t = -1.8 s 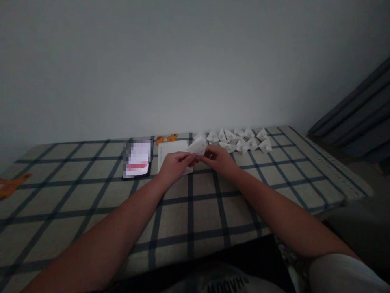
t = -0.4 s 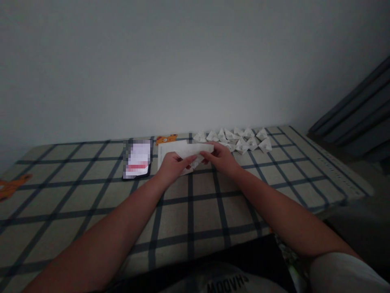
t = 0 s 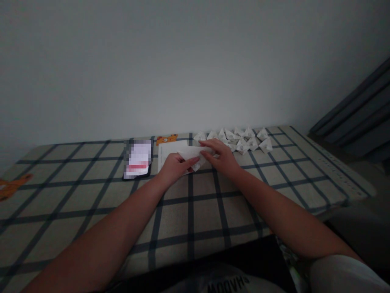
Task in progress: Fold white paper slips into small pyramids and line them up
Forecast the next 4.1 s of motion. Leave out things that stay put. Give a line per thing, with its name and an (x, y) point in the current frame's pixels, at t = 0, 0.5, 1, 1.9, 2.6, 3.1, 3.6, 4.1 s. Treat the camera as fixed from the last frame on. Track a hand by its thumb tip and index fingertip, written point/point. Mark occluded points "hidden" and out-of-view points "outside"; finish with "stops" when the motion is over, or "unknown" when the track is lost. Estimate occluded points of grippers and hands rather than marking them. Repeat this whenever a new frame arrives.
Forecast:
left hand: (198, 160)/(196, 162) (197, 157)/(195, 160) (197, 158)/(195, 163) (197, 157)/(197, 157) (192, 152)/(193, 155) (193, 155)/(187, 145) (193, 159)/(191, 151) (188, 153)/(180, 145)
right hand: (203, 153)/(198, 142) (203, 155)/(197, 147) (202, 157)/(196, 152) (203, 157)/(194, 154) (204, 151)/(202, 148) (209, 149)/(203, 148) (209, 150)/(203, 152) (209, 149)/(203, 148)

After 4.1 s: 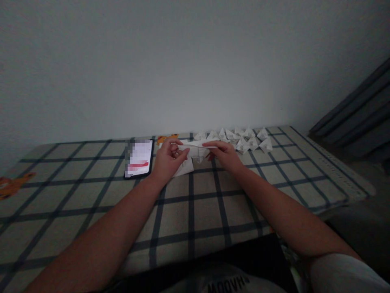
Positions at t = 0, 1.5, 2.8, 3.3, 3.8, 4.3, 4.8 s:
white paper slip: (197, 151) (197, 152) (197, 153) (196, 150) (195, 154) (194, 156) (194, 159)
left hand: (189, 152)/(181, 144) (191, 150)/(189, 143) (187, 150)/(191, 152) (190, 149)/(190, 141) (194, 152)/(193, 149) (195, 155)/(193, 154) (196, 157)/(194, 157)
right hand: (209, 148)/(203, 147) (208, 148)/(202, 146) (212, 149)/(205, 153) (205, 149)/(201, 140) (203, 153)/(206, 130) (202, 152)/(204, 156) (199, 158)/(202, 158)

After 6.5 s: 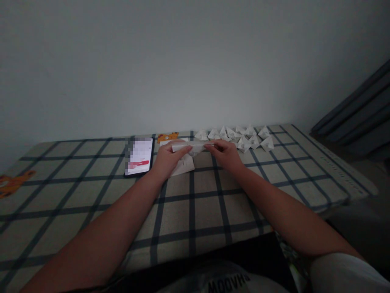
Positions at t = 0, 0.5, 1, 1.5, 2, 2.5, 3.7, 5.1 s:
white paper slip: (194, 147) (195, 142) (197, 141) (197, 143) (197, 141) (197, 143) (198, 156) (196, 155)
left hand: (191, 148)/(189, 147) (186, 144)/(183, 134) (182, 142)/(182, 155) (188, 146)/(187, 144) (186, 146)/(184, 151) (191, 150)/(182, 153) (200, 159)/(198, 158) (197, 154)/(195, 160)
right hand: (206, 147)/(205, 146) (210, 143)/(208, 141) (212, 142)/(212, 146) (212, 143)/(211, 143) (208, 146)/(209, 144) (210, 142)/(215, 144) (207, 145)/(208, 150) (199, 154)/(202, 159)

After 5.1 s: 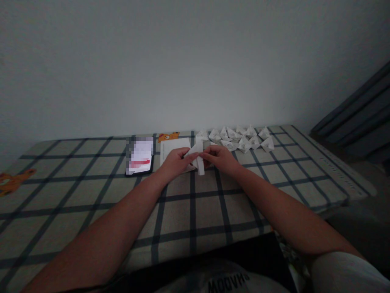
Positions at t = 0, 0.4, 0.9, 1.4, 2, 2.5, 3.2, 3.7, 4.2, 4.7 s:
white paper slip: (197, 155) (194, 154) (194, 151) (191, 150) (189, 150) (188, 151) (190, 153) (196, 158) (191, 155) (189, 153)
left hand: (198, 154)/(196, 160) (197, 154)/(195, 160) (197, 152)/(195, 158) (197, 152)/(194, 155) (197, 152)/(195, 152) (196, 151)/(195, 151) (188, 143)/(186, 146) (199, 154)/(189, 161) (192, 148)/(185, 155) (190, 146)/(185, 151)
right hand: (200, 154)/(203, 159) (199, 156)/(204, 164) (200, 157)/(205, 168) (200, 158)/(205, 169) (199, 161)/(205, 171) (200, 160)/(207, 169) (202, 161)/(207, 169) (201, 156)/(202, 158) (202, 156)/(203, 159) (202, 159)/(202, 161)

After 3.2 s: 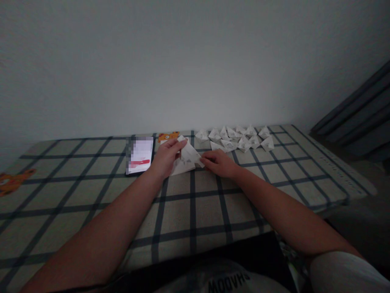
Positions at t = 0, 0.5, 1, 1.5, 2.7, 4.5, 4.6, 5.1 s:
white paper slip: (190, 152) (196, 158) (191, 155) (189, 153) (197, 161) (199, 159) (199, 159) (195, 152)
left hand: (188, 143)/(185, 146) (199, 154)/(189, 160) (192, 147)/(184, 155) (190, 146)/(185, 151) (196, 154)/(194, 157) (200, 155)/(193, 159) (200, 155)/(192, 160) (196, 149)/(189, 155)
right hand: (202, 160)/(207, 168) (201, 156)/(201, 158) (202, 156)/(203, 159) (202, 159)/(202, 161) (203, 160)/(207, 165) (201, 155)/(203, 160) (202, 155)/(203, 159) (202, 156)/(207, 162)

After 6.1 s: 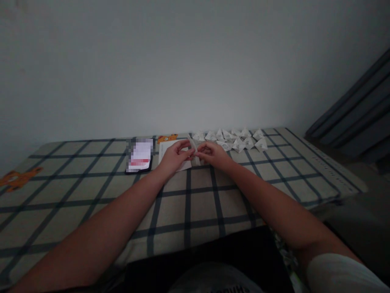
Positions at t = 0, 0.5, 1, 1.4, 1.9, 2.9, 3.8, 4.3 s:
left hand: (195, 151)/(191, 143) (197, 151)/(197, 145) (198, 154)/(198, 145) (198, 155)/(200, 144) (191, 151)/(194, 140) (192, 149)/(191, 151) (191, 146)/(188, 139) (196, 152)/(192, 143)
right hand: (196, 155)/(198, 153) (196, 157)/(198, 147) (198, 159)/(197, 144) (200, 157)/(195, 144) (207, 152)/(197, 150) (198, 157)/(199, 158) (208, 149)/(202, 146) (201, 149)/(201, 143)

